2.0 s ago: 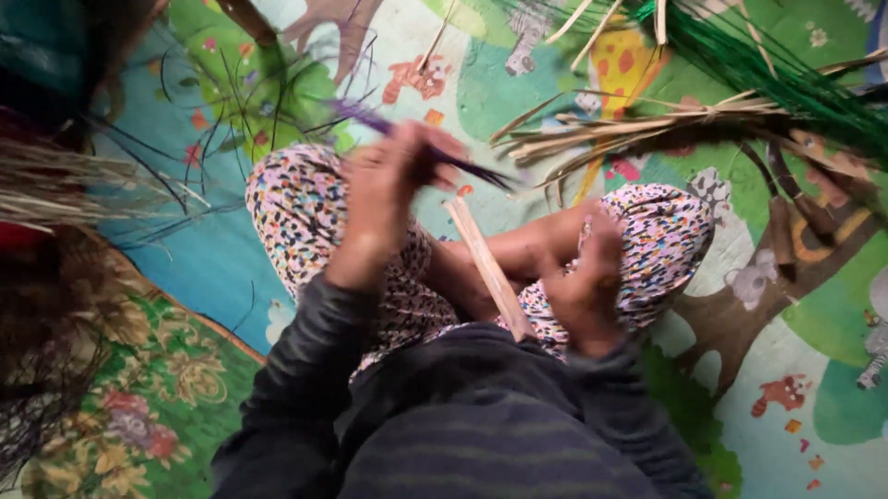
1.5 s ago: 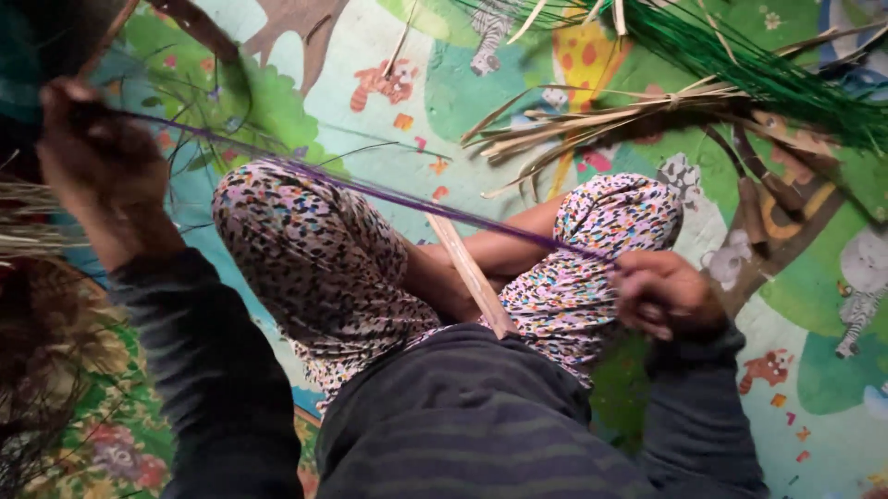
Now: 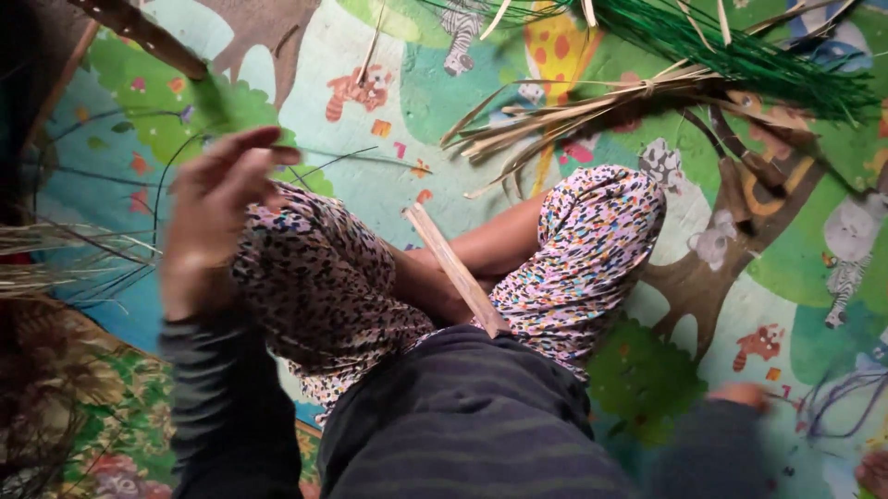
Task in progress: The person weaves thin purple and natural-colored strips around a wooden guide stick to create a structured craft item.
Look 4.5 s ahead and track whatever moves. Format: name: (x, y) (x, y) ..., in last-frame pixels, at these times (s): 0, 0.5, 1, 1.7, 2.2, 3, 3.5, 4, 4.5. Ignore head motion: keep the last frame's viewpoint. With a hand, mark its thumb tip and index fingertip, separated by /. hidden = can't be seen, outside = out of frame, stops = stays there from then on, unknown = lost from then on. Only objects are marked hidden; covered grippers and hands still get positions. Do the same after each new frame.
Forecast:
bunch of thin purple strips: (832, 395) (767, 315) stops
flat wooden stick: (455, 269) (455, 269) (467, 278) (456, 145) (432, 116) (407, 124) (415, 109) (495, 102) (325, 157)
natural-colored leaf strip: hidden hidden (534, 163) (524, 169) (515, 172) (468, 179) (495, 186) (451, 224) (449, 207)
left hand: (266, 157)/(277, 130) (458, 211)/(457, 201) (469, 197)/(458, 197) (438, 258)/(433, 246) (439, 262)/(425, 276) (427, 274)/(418, 286) (410, 302)/(401, 335) (338, 349)/(321, 380) (385, 308)/(380, 326)
right hand: (750, 256)/(727, 257) (654, 267)/(668, 269) (486, 313)/(493, 297) (443, 224)/(439, 241) (430, 196)/(452, 208) (431, 227)/(428, 203) (420, 196)/(431, 191) (481, 159)/(496, 171) (370, 273)/(388, 269)

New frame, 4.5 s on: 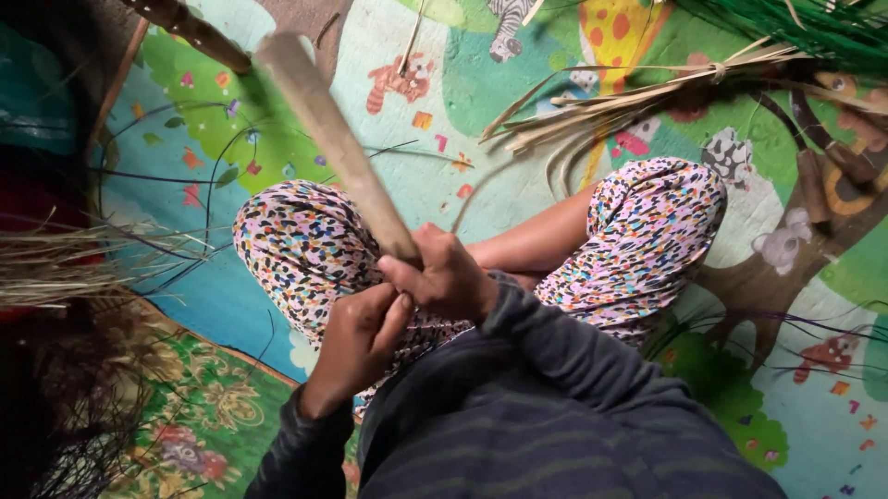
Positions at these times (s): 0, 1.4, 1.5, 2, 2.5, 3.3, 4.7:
flat wooden stick: (341, 155) (431, 110) (435, 109) (537, 70) (597, 61) (485, 86) (621, 75)
natural-colored leaf strip: (472, 201) (389, 220) (390, 223) (437, 285) (421, 301) (444, 289) (478, 288)
left hand: (406, 304)/(401, 321) (454, 229)/(452, 238) (461, 235)/(455, 244) (458, 293)/(458, 299) (436, 318)/(438, 321) (459, 295)/(460, 302) (461, 300)/(465, 317)
right hand: (391, 268)/(410, 264) (439, 190)/(469, 204) (442, 188)/(470, 203) (514, 141)/(535, 153) (556, 119)/(575, 153) (486, 163)/(510, 173) (552, 145)/(571, 169)

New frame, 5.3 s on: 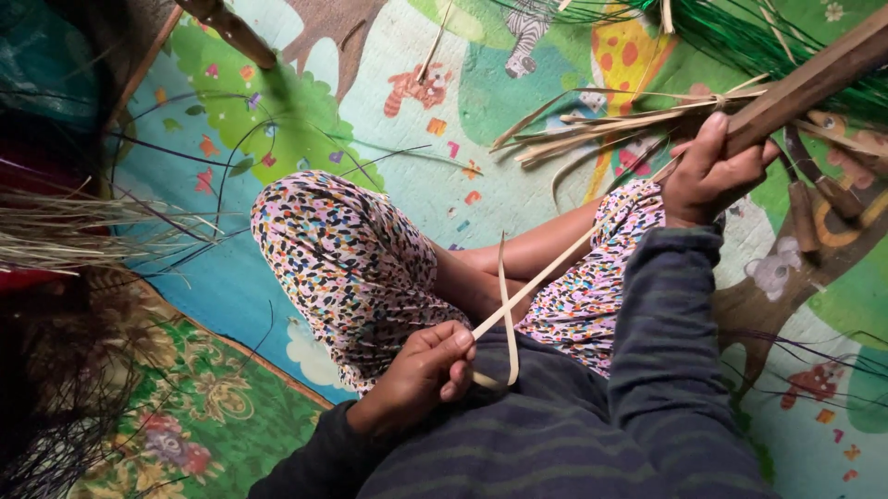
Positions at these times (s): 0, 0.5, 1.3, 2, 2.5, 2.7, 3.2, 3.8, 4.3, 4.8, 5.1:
flat wooden stick: (798, 91) (474, 148) (714, 70) (571, 98) (447, 240) (599, 163) (803, 75) (466, 146) (553, 96) (605, 78) (514, 77)
natural-colored leaf strip: (497, 316) (476, 271) (494, 309) (485, 212) (503, 209) (509, 207) (498, 185) (562, 199) (503, 246) (477, 198) (485, 197)
left hand: (462, 335)/(464, 357) (484, 284)/(478, 295) (470, 342)/(464, 350) (488, 254)/(495, 254) (469, 238)/(465, 224) (415, 236)/(421, 231) (426, 244)/(423, 241) (479, 259)/(469, 266) (474, 343)/(474, 347) (133, 343)/(173, 290) (448, 208)/(466, 174)
right hand: (731, 120)/(725, 127) (506, 237)/(492, 236) (645, 129)/(656, 157) (543, 206)/(503, 204) (513, 250)/(516, 225) (673, 186)/(645, 175) (702, 177)/(714, 198) (461, 219)/(483, 244) (517, 168)/(518, 192) (562, 139)/(564, 163) (525, 163)/(538, 167)

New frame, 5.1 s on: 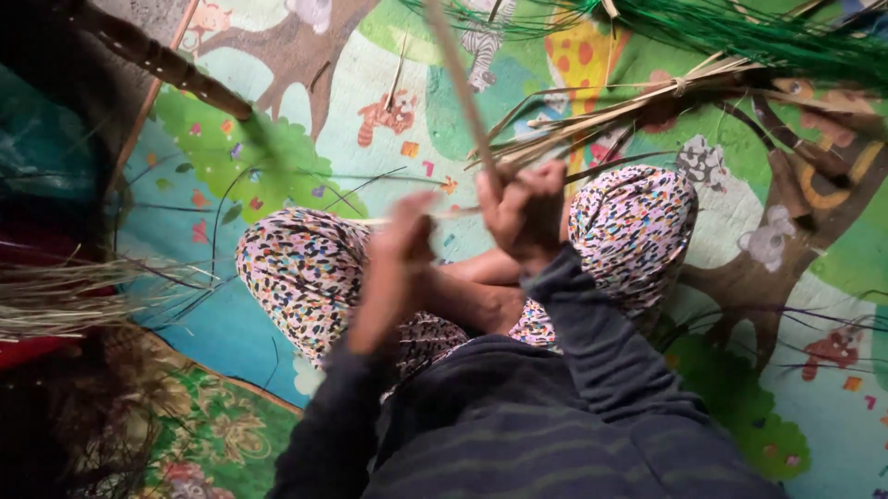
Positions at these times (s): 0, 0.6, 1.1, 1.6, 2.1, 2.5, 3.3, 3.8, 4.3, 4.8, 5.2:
flat wooden stick: (463, 97) (483, 133) (596, 87) (697, 82) (645, 90) (624, 102) (514, 144) (545, 123) (577, 110) (800, 192) (697, 117)
natural-colored leaf strip: (455, 212) (475, 261) (472, 305) (438, 270) (469, 300) (491, 330) (481, 336) (495, 336) (489, 328) (559, 192) (417, 158)
left hand: (418, 229)/(429, 194) (489, 266)/(482, 283) (460, 317)/(470, 326) (421, 282)/(434, 292) (458, 311)/(465, 321) (471, 259)/(464, 237) (475, 216)/(477, 205) (449, 200)/(452, 208) (494, 242)/(501, 228) (401, 199)/(405, 181) (397, 163)/(400, 179)
right hand: (488, 175)/(502, 176) (488, 190)/(511, 203) (575, 135)/(596, 162) (615, 122)/(612, 138) (552, 145)/(550, 160) (530, 179)/(539, 190) (484, 229)/(482, 217) (497, 220)/(498, 217) (516, 193)/(515, 210) (784, 173)/(766, 178) (623, 226)/(582, 225)

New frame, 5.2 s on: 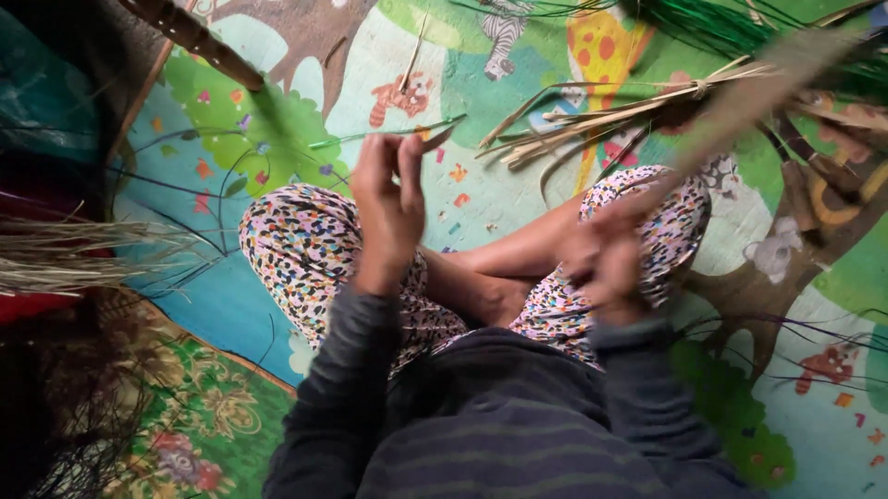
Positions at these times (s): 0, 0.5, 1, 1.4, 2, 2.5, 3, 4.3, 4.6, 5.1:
flat wooden stick: (728, 118) (556, 158) (576, 140) (571, 133) (619, 137) (657, 119) (786, 147) (800, 148) (801, 141) (675, 144)
natural-colored leaf strip: (438, 139) (511, 155) (476, 215) (505, 215) (531, 234) (530, 237) (552, 218) (447, 78) stops
natural-colored leaf strip: hidden hidden hidden hidden hidden hidden hidden (590, 131) (557, 139) (584, 149)
left hand: (419, 142)/(419, 160) (467, 207)/(467, 199) (484, 236)/(497, 237) (496, 265)/(504, 274) (498, 291)/(498, 302) (477, 316)/(479, 311) (436, 273)/(442, 267) (517, 181)/(518, 186) (484, 177)/(480, 172) (496, 194)/(501, 208)
right hand: (640, 226)/(598, 222) (514, 207)/(494, 229) (526, 190)/(499, 194) (522, 196)/(502, 193) (562, 173)/(549, 171) (596, 153)/(584, 147) (727, 146)/(730, 139) (763, 176)/(738, 152) (752, 172)/(722, 153) (596, 183)/(561, 185)

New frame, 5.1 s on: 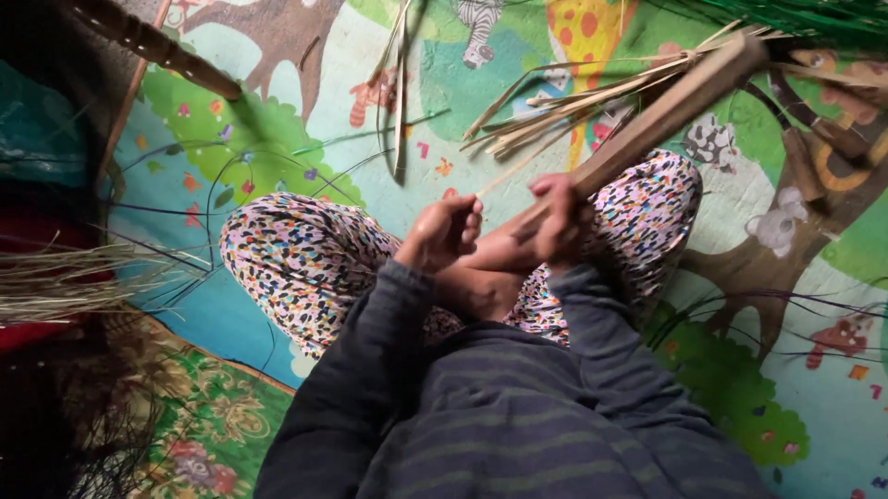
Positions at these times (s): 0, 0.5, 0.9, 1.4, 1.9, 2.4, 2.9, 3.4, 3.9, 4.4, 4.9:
flat wooden stick: (645, 130) (475, 172) (482, 127) (549, 84) (550, 71) (365, 122) (501, 81) (391, 136) (518, 77) (517, 91) (632, 75)
natural-colored leaf strip: (555, 141) (589, 152) (581, 156) (567, 170) (498, 181) (484, 184) (464, 192) (481, 178) (448, 208) (405, 212) (386, 239)
left hand: (470, 195)/(476, 210) (445, 230)/(452, 245) (446, 235)/(450, 252) (398, 262)/(395, 285) (283, 272)/(273, 294) (396, 278)/(394, 303) (300, 326)/(317, 355) (400, 260)/(395, 279) (264, 366)/(308, 354) (420, 199)/(427, 177) (438, 210)/(444, 208)
right hand: (568, 177)/(534, 181) (447, 222)/(451, 233) (450, 197)/(458, 216) (505, 143)/(517, 173) (515, 126)/(524, 147) (388, 211)/(408, 225) (485, 142)/(489, 165) (403, 235)/(419, 250) (489, 137)/(503, 170) (497, 148)/(510, 175) (562, 142)/(543, 155)

